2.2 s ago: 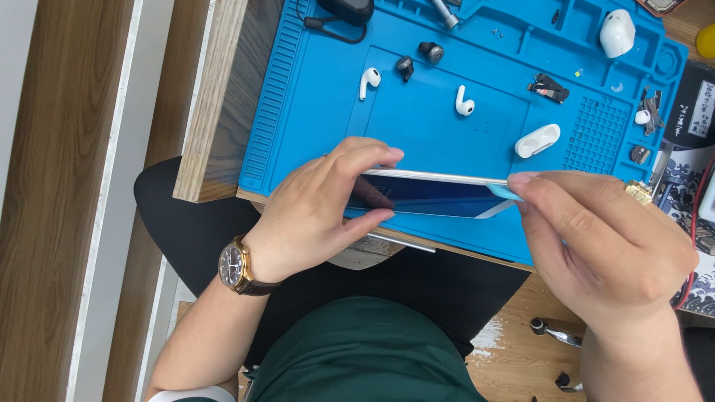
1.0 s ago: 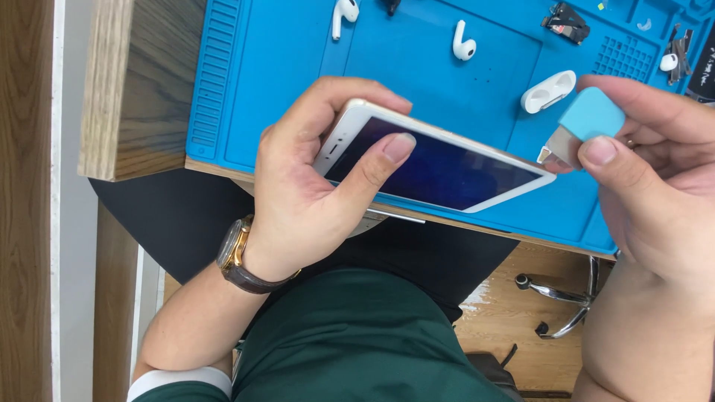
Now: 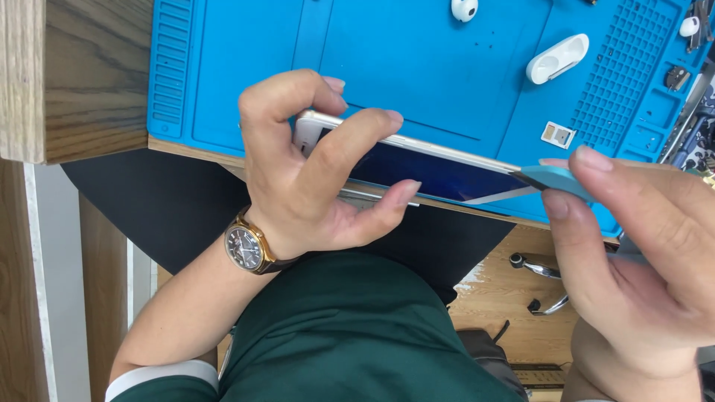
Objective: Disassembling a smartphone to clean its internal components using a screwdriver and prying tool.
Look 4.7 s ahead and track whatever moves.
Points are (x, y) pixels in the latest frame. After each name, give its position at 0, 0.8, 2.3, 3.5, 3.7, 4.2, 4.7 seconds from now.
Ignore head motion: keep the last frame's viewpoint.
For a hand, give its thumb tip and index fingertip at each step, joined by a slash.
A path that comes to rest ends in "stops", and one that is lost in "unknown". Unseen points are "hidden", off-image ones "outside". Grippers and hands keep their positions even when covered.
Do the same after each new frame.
white-front smartphone: (419, 165) (423, 167) (394, 192) (375, 185) (388, 181) (326, 161) (491, 218)
gold phone back cover: (419, 144) (432, 138) (391, 180) (375, 174) (388, 173) (322, 129) (501, 214)
light blue pry tool with metal blade: (547, 180) (524, 179) (470, 223) (512, 140) stops
left hand: (412, 178)/(390, 120) (433, 195)/(410, 124) (391, 151)/(402, 168) (376, 182)/(324, 133) (370, 185)/(300, 112) (364, 210)/(287, 115) (603, 228)/(530, 190)
right hand: (556, 186)/(586, 160) (553, 159)/(539, 168) (495, 224)/(469, 195) (520, 193)/(519, 171) (512, 206)/(503, 189) (449, 183)/(444, 185) (468, 199)/(473, 201)

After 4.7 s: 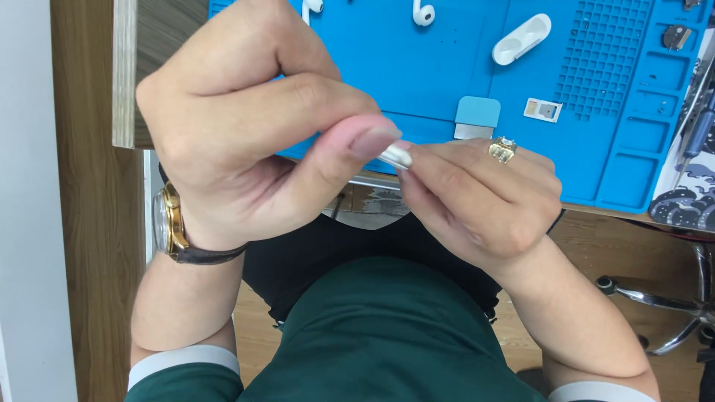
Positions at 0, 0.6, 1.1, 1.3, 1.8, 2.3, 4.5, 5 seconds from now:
white-front smartphone: (385, 156) (398, 135) (400, 117) (400, 97) (371, 119) (292, 135) (449, 63) (428, 107)
gold phone back cover: (393, 153) (415, 133) (415, 83) (404, 90) (370, 113) (292, 118) hidden (446, 106)
left hand: (370, 118)/(378, 120) (366, 97)/(377, 118) (374, 156)/(319, 102) (356, 151)/(310, 94) (297, 106)/(308, 103) (254, 109)/(162, 24) unknown
right hand: (398, 157)/(404, 159) (427, 131)/(429, 162) (443, 148)/(459, 151) (442, 146)/(450, 158) (446, 163)/(497, 85) (387, 138)/(383, 122) (461, 154)/(445, 145) (442, 143)/(423, 99)

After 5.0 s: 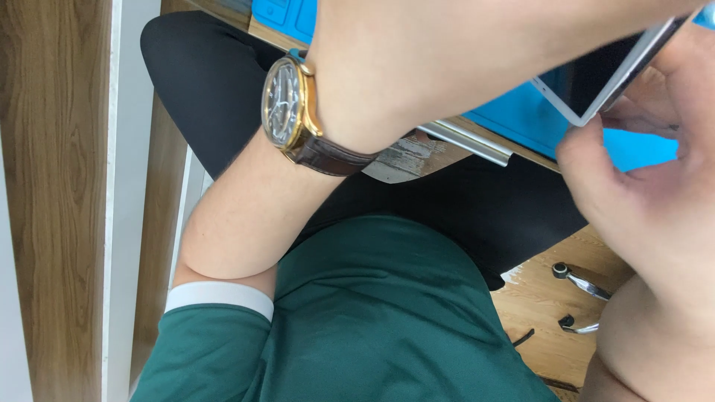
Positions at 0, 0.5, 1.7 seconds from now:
white-front smartphone: (603, 61) (412, 5) (373, 125)
gold phone back cover: (637, 67) (497, 6) (400, 39)
right hand: (595, 118)/(606, 48) (572, 83)/(569, 30) (529, 118)/(544, 89)

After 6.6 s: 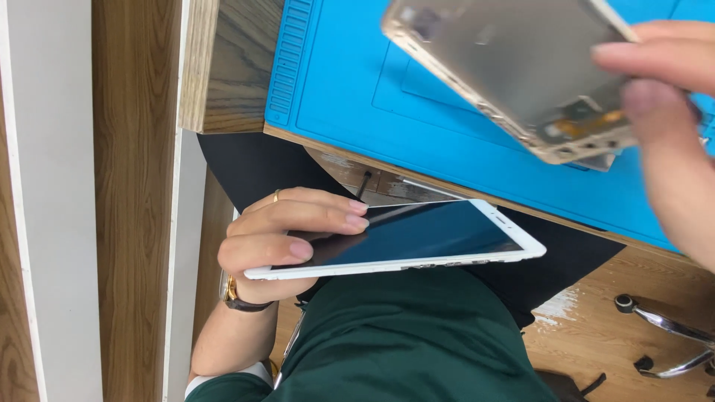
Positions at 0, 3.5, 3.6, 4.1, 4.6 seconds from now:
white-front smartphone: (397, 238) (196, 235) (231, 223) (256, 221) (256, 220)
small black cleaning brush: hidden hidden (422, 232) (278, 220) (275, 231)
left hand: (349, 246)/(303, 250) (173, 275)/(164, 266) (223, 255)/(210, 250) (249, 244)/(243, 237) (242, 238)/(242, 235)

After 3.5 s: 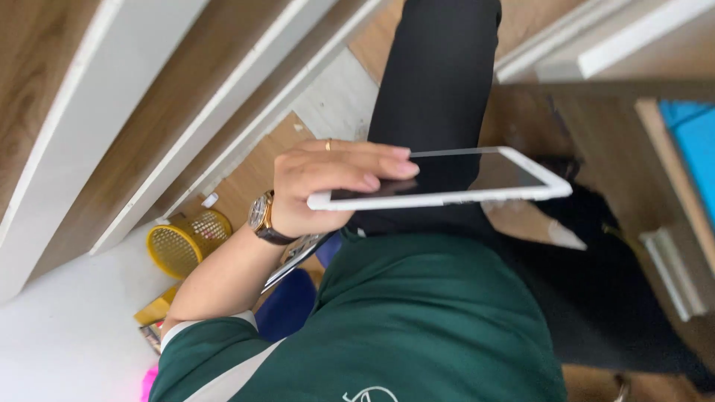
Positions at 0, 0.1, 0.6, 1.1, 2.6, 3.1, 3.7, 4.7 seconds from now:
white-front smartphone: (441, 179) (423, 161) (407, 157) (407, 156) (443, 199) (463, 217) (467, 235) (459, 240)
small black cleaning brush: hidden (579, 296) (426, 171) (417, 180) (580, 284) (441, 290) (465, 315) (481, 333)
left hand: (374, 196)/(379, 183) (385, 184)/(382, 174) (378, 171)/(382, 163) (375, 160)/(382, 160) (380, 206)/(395, 200) (402, 214)/(415, 217) (411, 232)/(421, 231) (420, 237)/(422, 236)

